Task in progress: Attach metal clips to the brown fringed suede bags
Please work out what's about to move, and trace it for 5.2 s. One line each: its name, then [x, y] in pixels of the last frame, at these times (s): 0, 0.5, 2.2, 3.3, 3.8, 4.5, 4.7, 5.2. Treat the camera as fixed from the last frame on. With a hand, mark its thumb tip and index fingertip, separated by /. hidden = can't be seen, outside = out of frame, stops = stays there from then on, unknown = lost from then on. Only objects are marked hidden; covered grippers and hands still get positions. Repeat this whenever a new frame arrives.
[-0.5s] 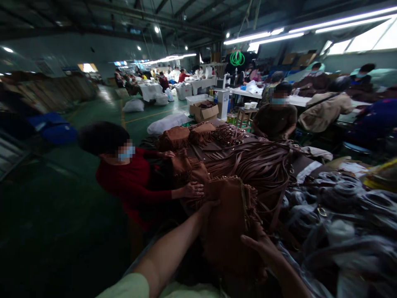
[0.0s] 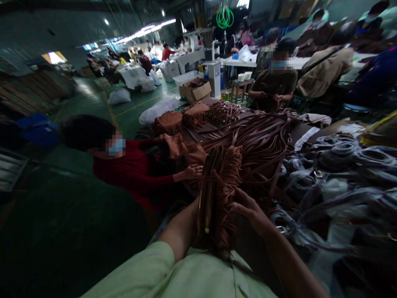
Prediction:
stack of brown fringed suede bags: [220, 195] [236, 201] [240, 214] [233, 206] [233, 200] [242, 222] [245, 225] [245, 226]
right hand: [233, 204]/[231, 188] [254, 204]/[248, 192] [251, 233]/[252, 228] [223, 220]/[221, 211] [255, 207]/[239, 196] [268, 249]/[254, 242] [282, 256]/[263, 241] [262, 245]/[262, 238]

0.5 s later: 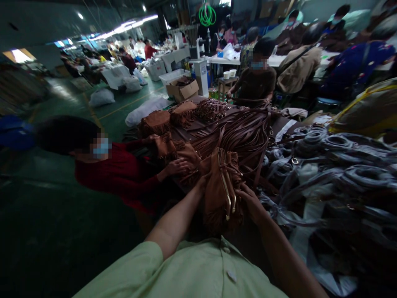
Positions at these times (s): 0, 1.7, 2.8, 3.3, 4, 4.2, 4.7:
stack of brown fringed suede bags: [222, 190] [226, 202] [221, 196] [217, 188] [230, 209] [232, 212] [233, 213]
left hand: [213, 171]/[219, 176] [217, 195]/[219, 190] unknown
right hand: [236, 190]/[232, 180] [236, 217]/[237, 213] [212, 210]/[210, 202] [236, 192]/[223, 185] [253, 230]/[240, 226] [264, 234]/[249, 224] [248, 228]/[249, 222]

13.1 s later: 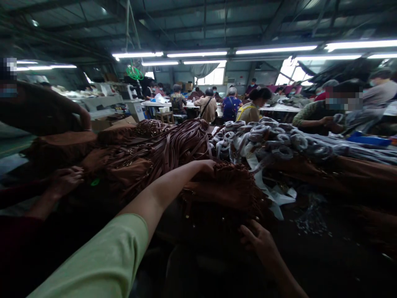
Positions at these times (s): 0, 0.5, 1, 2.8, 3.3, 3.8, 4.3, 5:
stack of brown fringed suede bags: [225, 195] [221, 196] [218, 193] [213, 198] [213, 198] [236, 209] [279, 227] [279, 227]
brown fringed suede bag: hidden hidden hidden hidden [220, 184] [225, 186] [223, 197] [218, 205]
left hand: [213, 178]/[219, 172] [211, 181]/[216, 173] [210, 182]/[218, 174] [189, 167]/[193, 175] [208, 191]/[208, 182] [222, 207]/[224, 194] [232, 216]/[237, 210] [216, 230]/[219, 212]
right hand: [241, 225]/[242, 224] [253, 218]/[254, 213] [253, 217]/[257, 212] [216, 195]/[205, 184] [247, 207]/[249, 195] [247, 209]/[241, 201] [263, 210]/[259, 204] [237, 204]/[230, 196]

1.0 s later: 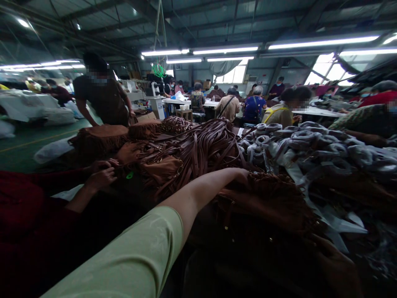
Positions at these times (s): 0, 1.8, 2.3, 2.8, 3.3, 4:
stack of brown fringed suede bags: [264, 207] [304, 233] [316, 237] [376, 267] outside outside
brown fringed suede bag: hidden hidden [271, 199] [277, 202] [280, 216] [279, 227]
left hand: [248, 191]/[255, 184] [233, 174]/[235, 183] [257, 205]/[257, 194] [272, 226]/[274, 210] [294, 242]/[298, 235] [282, 260]/[277, 234]
right hand: [309, 243]/[309, 236] [262, 210]/[249, 195] [309, 233]/[309, 218] [312, 236]/[301, 224] [341, 243]/[329, 233] [307, 230]/[293, 217]

